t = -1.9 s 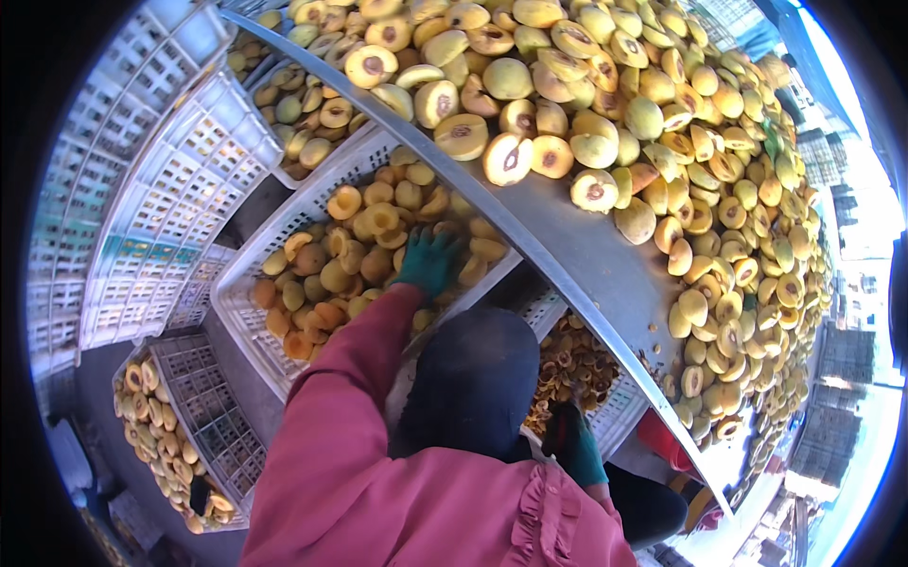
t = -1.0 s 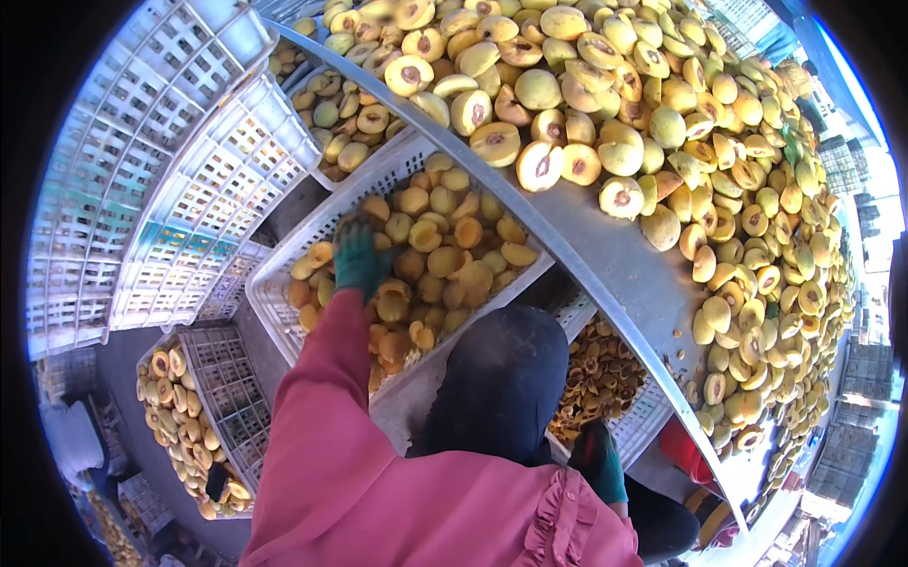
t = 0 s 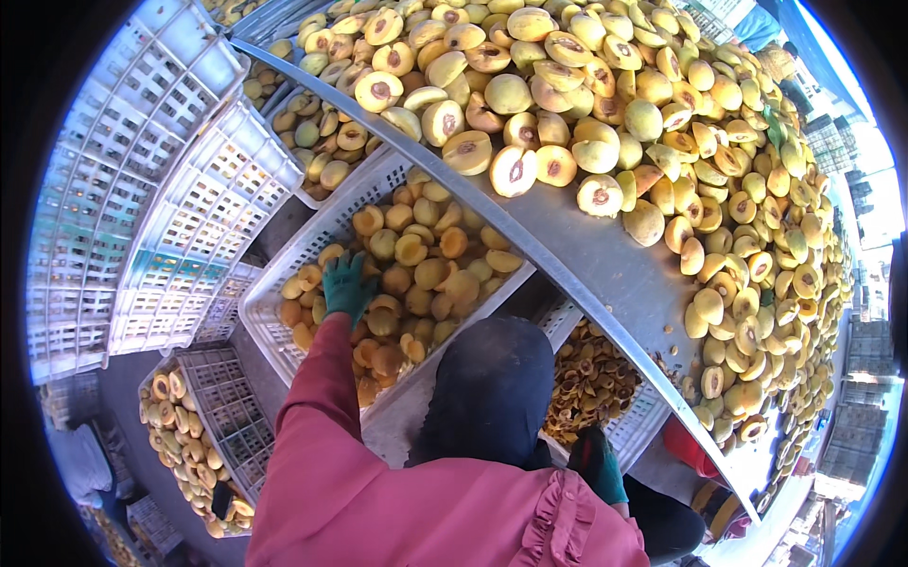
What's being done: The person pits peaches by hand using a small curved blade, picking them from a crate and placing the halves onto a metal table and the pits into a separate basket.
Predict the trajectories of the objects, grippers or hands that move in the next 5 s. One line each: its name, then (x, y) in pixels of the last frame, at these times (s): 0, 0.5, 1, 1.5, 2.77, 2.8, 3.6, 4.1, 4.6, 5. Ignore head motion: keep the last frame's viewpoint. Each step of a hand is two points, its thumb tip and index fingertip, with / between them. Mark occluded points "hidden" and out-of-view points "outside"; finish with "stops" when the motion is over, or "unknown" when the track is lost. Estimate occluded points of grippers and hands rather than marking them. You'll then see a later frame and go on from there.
left hand: (374, 275)/(358, 246) (368, 267)/(362, 256) (363, 242)/(358, 225) (418, 292)/(418, 264) (493, 269)/(487, 244) (493, 270)/(488, 245) (296, 346)/(292, 343) (297, 358)/(299, 365) (288, 353)/(288, 357) (410, 308)/(416, 283)
right hand: (576, 449)/(582, 437) (575, 449)/(579, 439) (574, 438)/(575, 429) (581, 441)/(578, 436) (583, 458)/(584, 459) (582, 456)/(585, 456) (583, 455)/(581, 461) (585, 453)/(579, 460) (566, 445)/(566, 448) (589, 425)/(584, 430)

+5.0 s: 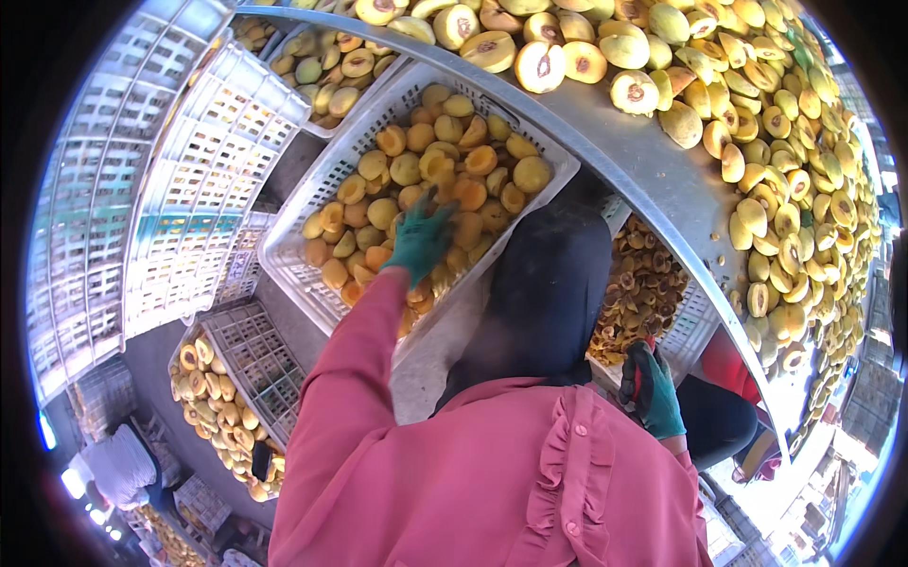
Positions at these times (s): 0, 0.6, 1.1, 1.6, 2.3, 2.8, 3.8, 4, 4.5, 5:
red-handled curved pitting blade: (650, 344) (655, 333) (812, 253) (764, 218) (718, 323) (714, 353) (677, 353) (689, 361) (680, 375) (673, 381)
yellow peach half: hidden hidden hidden hidden (708, 252) (719, 319) (691, 334) (716, 354) (695, 362) (696, 373)
left hand: (447, 231)/(450, 205) (453, 266)/(460, 249) (708, 124)/(706, 82) (686, 165)/(691, 135) (698, 212)/(722, 228) (729, 293)/(742, 288) (697, 334)/(702, 325) (710, 354)/(725, 324) (726, 340)/(720, 341) (708, 363)/(727, 347)
right hand: (640, 349)/(635, 353) (652, 342)/(646, 345) (805, 253)/(819, 243) (758, 223)/(774, 212) (702, 336)/(704, 313) (680, 380)/(699, 369) (659, 374)/(675, 350) (666, 379)/(668, 355) (673, 392)/(633, 397) (671, 404)/(632, 386)

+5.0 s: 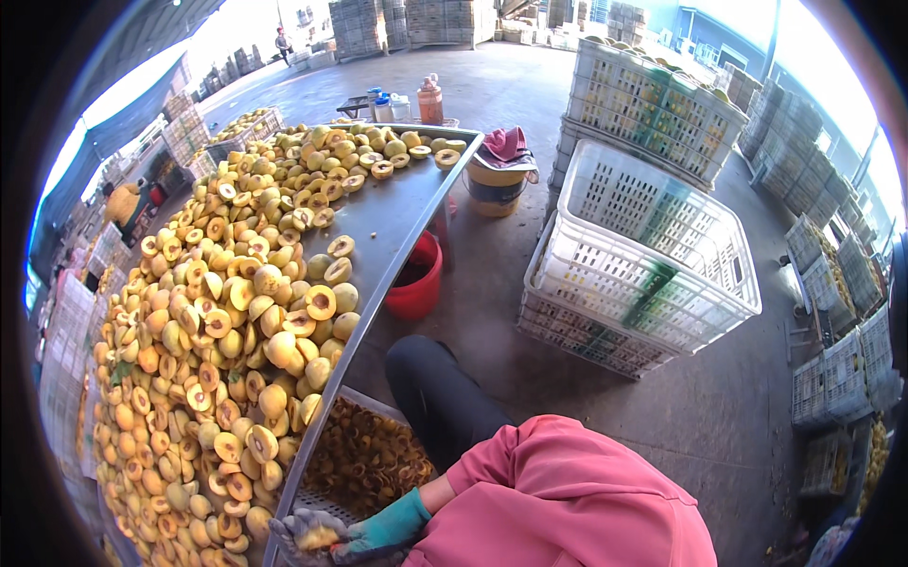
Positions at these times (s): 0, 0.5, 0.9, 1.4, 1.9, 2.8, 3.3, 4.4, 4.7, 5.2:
red-handled curved pitting blade: (335, 546) (352, 507) (354, 518) (324, 516) (310, 506) (326, 508) (348, 510) (336, 545) (352, 499) (349, 501)
yellow peach half: (260, 522) (260, 522) (254, 512) (234, 521) (293, 499) (299, 512) (322, 504) (293, 539) hidden hidden
left hand: (301, 544)/(292, 515) (270, 562)/(256, 554) (246, 510)/(221, 505) (232, 526)/(238, 507) (260, 517)/(276, 482) (277, 527)/(284, 493) (288, 504)/(306, 491) (258, 550)/(272, 524) outside/(260, 564) (266, 482)/(251, 470)
right hand: (340, 558)/outside (347, 521)/(353, 521) (349, 525)/(360, 527) (335, 520)/(342, 529) (317, 518)/(319, 519) (348, 526)/(333, 523) (367, 525)/(355, 525) (348, 544)/(365, 546) (365, 505)/(379, 509) (366, 511)/(380, 509)

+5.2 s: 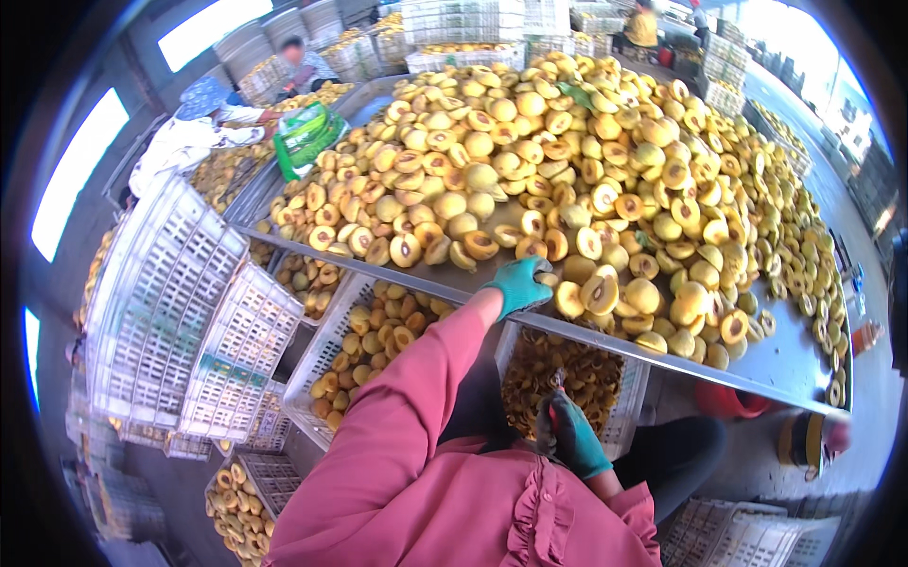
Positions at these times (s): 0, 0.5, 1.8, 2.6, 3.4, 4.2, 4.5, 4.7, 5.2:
red-handled curved pitting blade: (558, 387) (547, 345) (540, 376) (577, 357) (587, 368) (788, 360) (794, 368) (774, 386) (671, 372)
yellow peach half: (548, 283) (539, 316) hidden hidden hidden hidden hidden hidden hidden
yellow peach half: hidden (568, 299) (547, 294) (572, 333) (588, 345) hidden hidden hidden hidden
yellow peach half: hidden (536, 250) (536, 250) (536, 250) (536, 250) (536, 250) (536, 250) (538, 245) (558, 268)
left hand: (546, 287)/(549, 265) (516, 283)/(549, 289) (540, 292)/(537, 272) (560, 319)/(583, 308) (581, 341)/(597, 321) (543, 298)/(550, 289) (504, 264)/(506, 249) (528, 259)/(524, 234) (540, 255)/(545, 242)
right hand: (554, 408)/(549, 416) (539, 362)/(529, 363) (535, 408)/(537, 396) (568, 363)/(558, 354) (575, 392)/(559, 368) (779, 370)/(794, 357) (790, 374)/(801, 364) (763, 391)/(776, 382) (673, 387)/(655, 379)

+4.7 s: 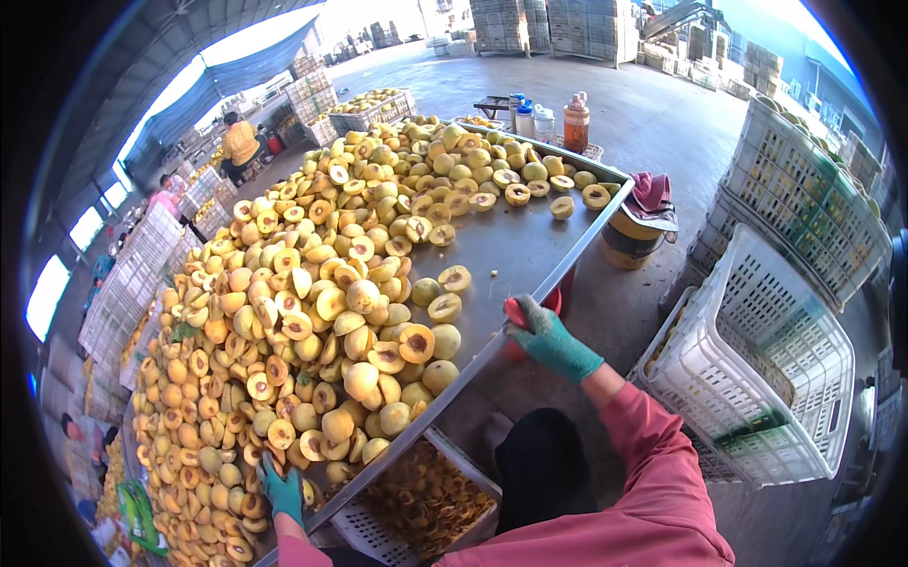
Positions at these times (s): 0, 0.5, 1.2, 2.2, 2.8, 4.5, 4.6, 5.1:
red-handled curved pitting blade: (514, 310) (389, 472) (355, 546) (372, 537) (365, 538) (388, 537) (389, 535) (383, 520)
yellow peach half: (274, 462) (270, 496) (326, 540) (339, 545) (337, 537) hidden hidden hidden
yellow peach half: (306, 492) (306, 492) (306, 492) (306, 492) (306, 492) (306, 489) (308, 485) (281, 486)
left hand: (288, 469)/(268, 457) (263, 491)/(260, 474) (295, 528)/(325, 503) (317, 540)/(336, 509) (320, 533)/(337, 510) (300, 489)/(290, 476) (307, 483)/(294, 467) (305, 485)/(290, 461)
right hand: (510, 328)/(511, 305) (397, 484)/(393, 482) outside/(358, 554) (391, 564)/(367, 546) (370, 556)/(359, 547) (392, 544)/(395, 553) (396, 546)/(388, 540) (387, 522)/(380, 527)

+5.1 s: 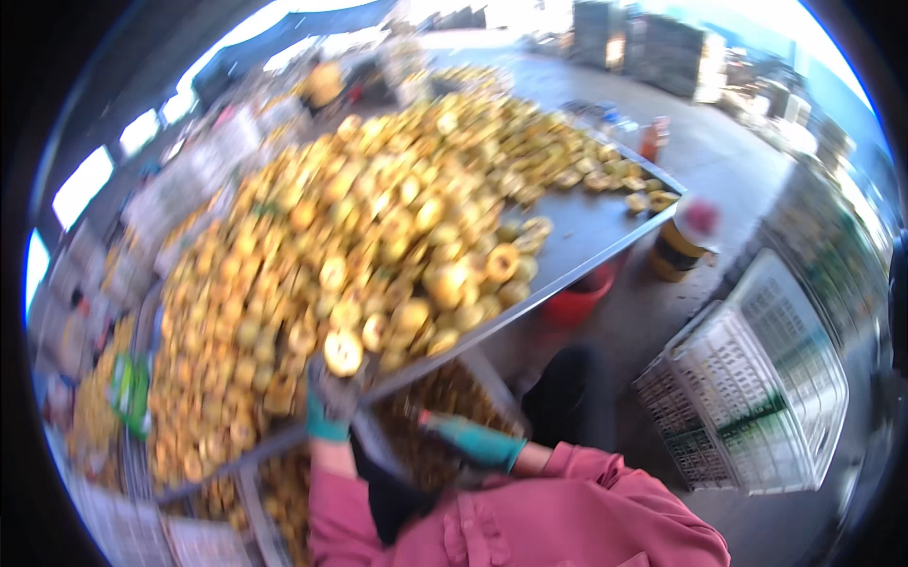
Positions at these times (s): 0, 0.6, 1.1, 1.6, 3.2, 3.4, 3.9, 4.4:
red-handled curved pitting blade: (423, 417) (406, 401) (418, 407) (422, 407) (433, 443) (415, 447) (434, 441) (418, 428)
yellow peach half: (342, 352) (392, 386) (400, 402) (401, 400) hidden hidden hidden hidden
yellow peach half: hidden (353, 338) (353, 338) (353, 338) (353, 338) (353, 338) (378, 352) (366, 360)
left hand: (359, 363)/(346, 341) (367, 379)/(385, 363) (358, 371)/(403, 375) (354, 382)/(401, 372) (279, 440)/(280, 431) (289, 443)/(288, 437) (380, 364)/(369, 338) (374, 369)/(358, 353)
right hand: (430, 416)/(415, 426) (404, 412)/(401, 411) (423, 424)/(421, 412) (432, 439)/(418, 421) (430, 458)/(431, 453) (413, 456)/(413, 465) (431, 450)/(429, 460) (417, 436)/(419, 450)

